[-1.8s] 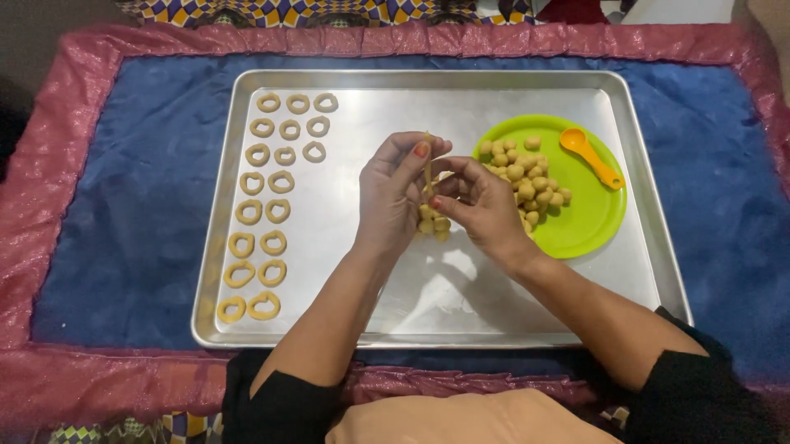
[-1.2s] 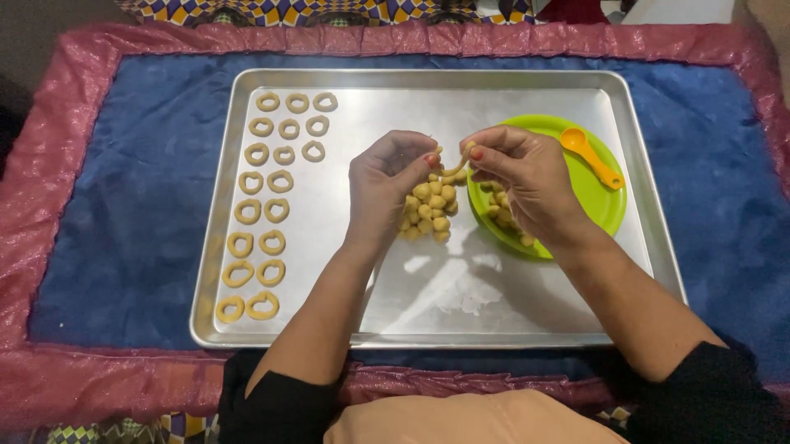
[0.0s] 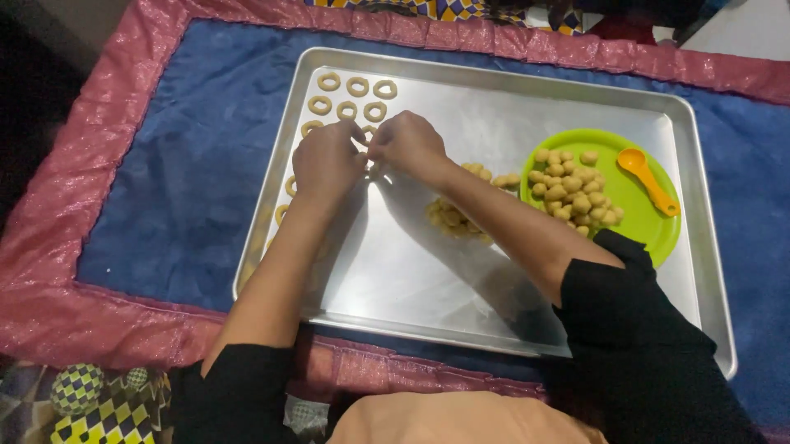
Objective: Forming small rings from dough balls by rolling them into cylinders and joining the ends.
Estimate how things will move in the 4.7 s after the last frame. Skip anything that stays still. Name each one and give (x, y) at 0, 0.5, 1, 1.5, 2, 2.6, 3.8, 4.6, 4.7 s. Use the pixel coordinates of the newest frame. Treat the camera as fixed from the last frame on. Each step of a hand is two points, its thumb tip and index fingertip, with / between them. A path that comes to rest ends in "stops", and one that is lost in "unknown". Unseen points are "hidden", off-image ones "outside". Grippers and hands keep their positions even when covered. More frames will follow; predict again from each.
yellow dough piece: hidden hidden hidden hidden (477, 188) hidden (497, 196) (490, 191) hidden
left hand: (361, 160)/(360, 143) (360, 155)/(357, 146) (427, 133)/(424, 121) (500, 116)/(477, 91) (416, 127)/(488, 97) (424, 129)/(506, 107) (436, 127)/(538, 121) (433, 128)/(526, 119) (428, 132)/(523, 119)
right hand: (364, 160)/(376, 155) (367, 155)/(371, 150) (457, 172)/(451, 170) (474, 168)/(479, 150) (463, 277)/(470, 173) (449, 315)/(453, 213) (480, 268)/(494, 176) (468, 264)/(488, 164) (453, 299)/(454, 210)

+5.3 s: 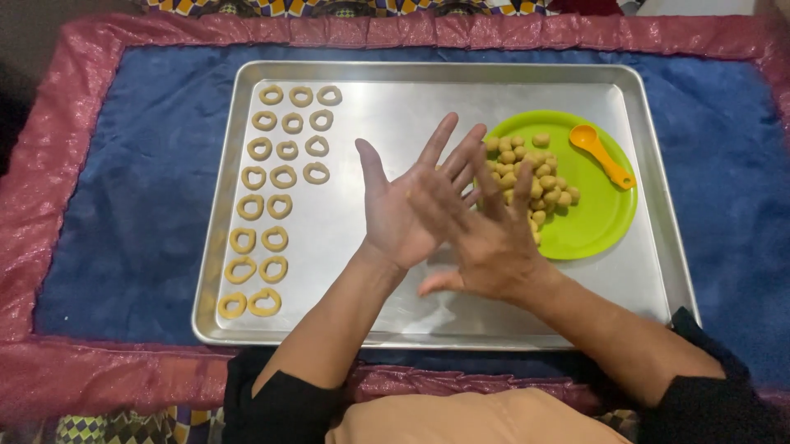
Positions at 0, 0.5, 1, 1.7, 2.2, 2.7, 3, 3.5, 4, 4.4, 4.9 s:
yellow dough piece: hidden hidden (431, 207) (426, 200) (422, 196) (437, 210) (445, 198) (458, 179) (458, 165) (476, 184) (468, 186)
left hand: (357, 140)/(455, 114) (364, 138)/(461, 121) (365, 136)/(469, 117) (365, 139)/(460, 121) (366, 139)/(465, 121) (364, 136)/(474, 122) (403, 143)/(492, 132) (461, 164)/(474, 158) (432, 147)/(427, 135) (462, 169)/(461, 160) (466, 179)/(469, 168)
right hand: (415, 295)/(411, 191) (410, 323)/(391, 228) (424, 278)/(421, 177) (410, 313)/(396, 216) (422, 280)/(415, 178) (428, 265)/(434, 159) (439, 200)/(439, 191) (466, 187)/(469, 151) (503, 170)/(490, 155) (495, 164)/(497, 145) (465, 170)/(471, 158)

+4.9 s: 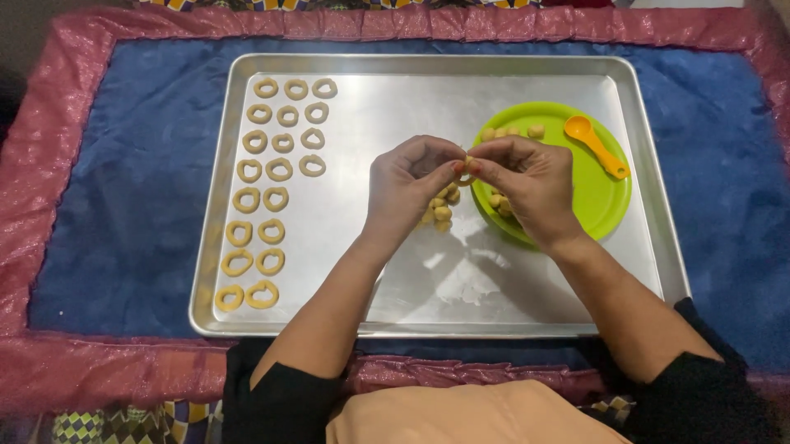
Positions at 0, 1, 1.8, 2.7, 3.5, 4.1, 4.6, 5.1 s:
yellow dough piece: (464, 174) (309, 197) stops
yellow dough piece: hidden hidden hidden (398, 192) (394, 204) (389, 208) (407, 199) (427, 189)
left hand: (462, 168)/(465, 157) (300, 193)/(297, 182) (404, 144)/(399, 129) (333, 138)/(385, 104) (340, 140)/(415, 103) (343, 140)/(433, 111) (344, 137)/(432, 109) (346, 133)/(453, 110)
right hand: (461, 159)/(467, 147) (311, 187)/(319, 182) (380, 193)/(399, 202) (404, 301)/(395, 204) (391, 305)/(388, 211) (400, 312)/(385, 217) (398, 296)/(389, 209) (424, 240)/(438, 136)

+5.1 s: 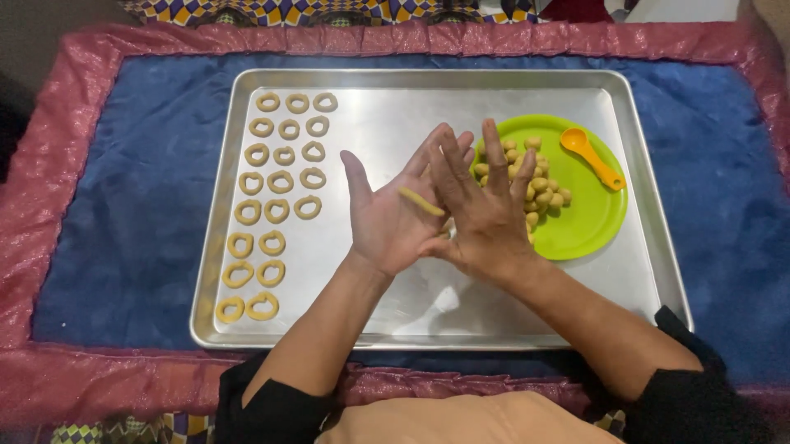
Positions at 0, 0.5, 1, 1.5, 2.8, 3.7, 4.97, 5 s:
yellow dough piece: (421, 202) (389, 208) (398, 210) (408, 212) hidden hidden (416, 182) (415, 181)
left hand: (342, 148)/(447, 126) (342, 151)/(432, 126) (341, 152)/(430, 127) (346, 150)/(443, 128) (347, 149)/(441, 130) (345, 155)/(447, 133) (407, 149)/(424, 157) (403, 147)/(421, 155)
right hand: (419, 253)/(431, 151) (390, 298)/(385, 210) (402, 302)/(383, 216) (409, 291)/(401, 192) (394, 317)/(378, 222) (392, 281)/(402, 182) (416, 209)/(423, 161) (414, 211)/(421, 163)

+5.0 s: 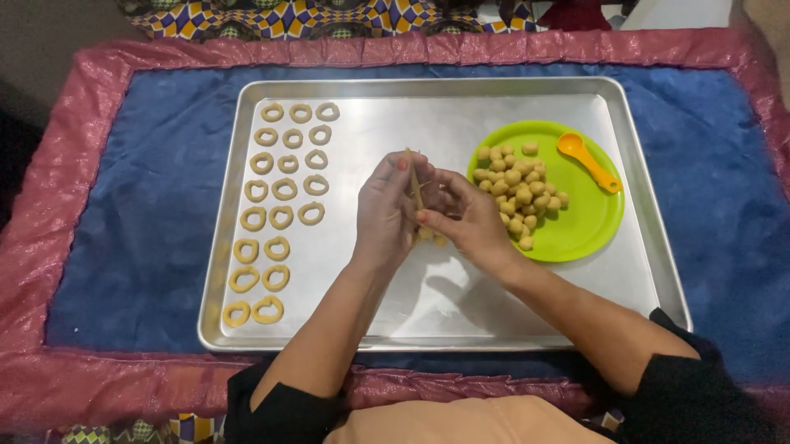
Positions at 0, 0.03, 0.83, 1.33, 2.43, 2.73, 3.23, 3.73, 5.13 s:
yellow dough piece: (416, 187) (414, 187) (433, 185) (440, 193) (306, 248) stops
yellow dough piece: hidden hidden hidden hidden hidden hidden hidden (444, 208) (429, 200)
left hand: (407, 156)/(424, 164) (403, 154)/(420, 162) (419, 166)/(411, 159) (437, 188)/(434, 178) (294, 248)/(294, 228) (295, 247)/(294, 231) (381, 168)/(379, 150) (386, 160)/(451, 131) (358, 154)/(440, 126)
right hand: (416, 214)/(423, 167) (414, 216)/(421, 169) (456, 174)/(453, 160) (445, 176)/(445, 169) (314, 240)/(316, 233) (320, 236)/(318, 234) (426, 210)/(428, 203) (447, 268)/(447, 175) (417, 272)/(420, 182)

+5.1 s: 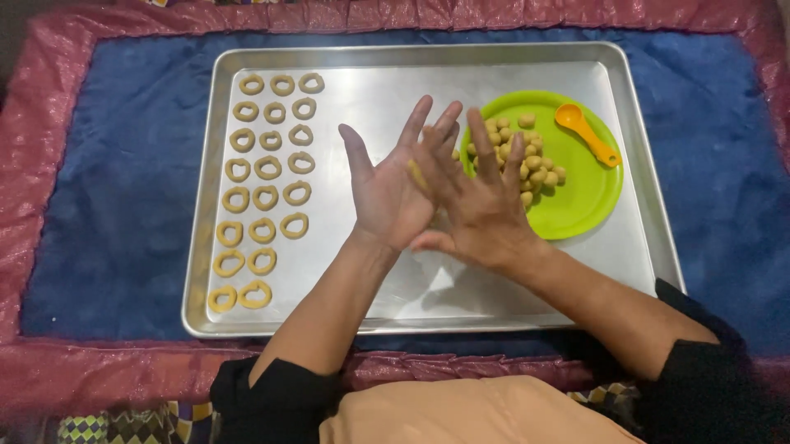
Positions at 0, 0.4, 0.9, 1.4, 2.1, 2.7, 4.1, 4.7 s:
yellow dough piece: (418, 176) (418, 174) (417, 171) (410, 179) (400, 190) hidden (434, 193) (421, 183)
left hand: (342, 127)/(430, 95) (336, 123)/(431, 93) (348, 123)/(437, 101) (350, 122)/(448, 101) (353, 125)/(447, 108) (356, 126)/(448, 109) (363, 123)/(468, 112) (363, 128)/(463, 113)
right hand: (407, 252)/(410, 157) (409, 269)/(393, 171) (407, 247)/(409, 149) (417, 293)/(389, 201) (409, 284)/(396, 199) (404, 262)/(410, 166) (426, 244)/(438, 144) (407, 265)/(417, 163)

